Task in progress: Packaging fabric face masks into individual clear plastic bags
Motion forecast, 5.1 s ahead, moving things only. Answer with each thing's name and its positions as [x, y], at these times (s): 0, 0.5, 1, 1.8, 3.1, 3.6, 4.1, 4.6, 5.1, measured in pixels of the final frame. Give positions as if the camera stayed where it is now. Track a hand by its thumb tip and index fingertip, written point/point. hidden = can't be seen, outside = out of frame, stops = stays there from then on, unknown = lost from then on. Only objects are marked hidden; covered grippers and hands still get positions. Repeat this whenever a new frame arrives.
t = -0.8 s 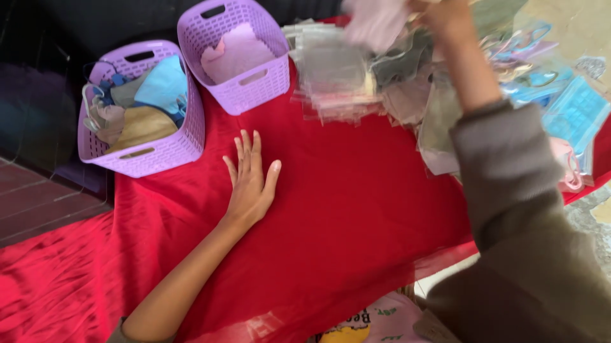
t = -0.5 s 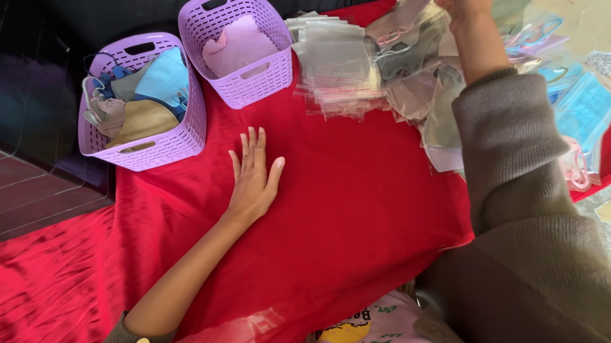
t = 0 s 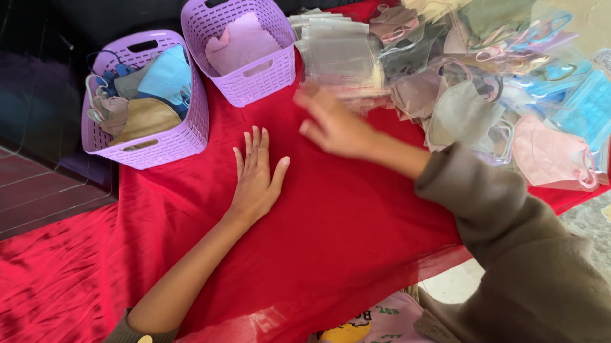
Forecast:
light blue face mask: [166, 75] [166, 75] [171, 70] [232, 91] [307, 171] [299, 173] stops
clear plastic bag: hidden hidden hidden hidden [340, 69] [339, 70] [271, 154] [296, 155] [291, 194]
left hand: [287, 160]/[267, 131] [259, 136]/[242, 103] [183, 106]/[169, 80] [195, 89]/[205, 66] [315, 178]/[299, 143] [290, 161]/[299, 158] [214, 134]/[280, 152] [204, 128]/[283, 142] [280, 164]/[296, 167]
right hand: [302, 125]/[296, 96] [295, 162]/[285, 142] [296, 162]/[283, 138] [323, 126]/[312, 104] [354, 106]/[353, 109] [332, 101]/[328, 110] [299, 169]/[305, 177] [322, 126]/[325, 125] [309, 150]/[300, 128]

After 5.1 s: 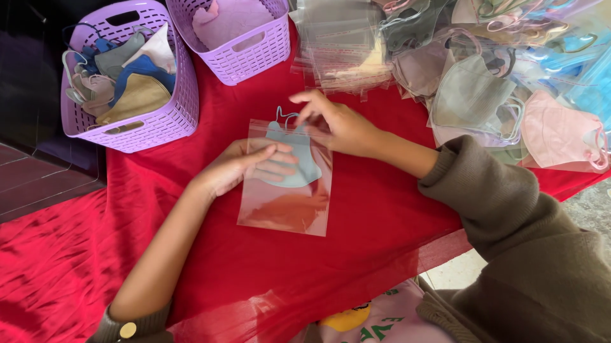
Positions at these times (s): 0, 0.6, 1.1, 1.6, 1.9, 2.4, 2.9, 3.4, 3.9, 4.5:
light blue face mask: [290, 158] [281, 155] [299, 97] [313, 46] [292, 63] [275, 97] [291, 129] [288, 147] [283, 154] [281, 173]
clear plastic bag: [286, 178] [275, 155] [276, 145] [282, 168] [287, 168] [287, 170] [288, 172] [290, 171] [288, 171] [287, 176]
left hand: [273, 147]/[291, 149] [262, 140]/[270, 128] [255, 121]/[260, 116] [272, 151]/[276, 127] [274, 153]/[276, 122] [272, 149]/[272, 127] [276, 157]/[282, 132] [279, 151]/[285, 141] [279, 148]/[285, 139] [281, 151]/[289, 138]
right hand: [304, 131]/[295, 107] [301, 178]/[293, 163] [322, 100]/[320, 97] [350, 14]/[354, 17] [325, 38]/[331, 49] [303, 79]/[309, 78] [314, 112]/[314, 110] [290, 113]/[284, 107] [281, 115]/[280, 111] [280, 133]/[277, 130]

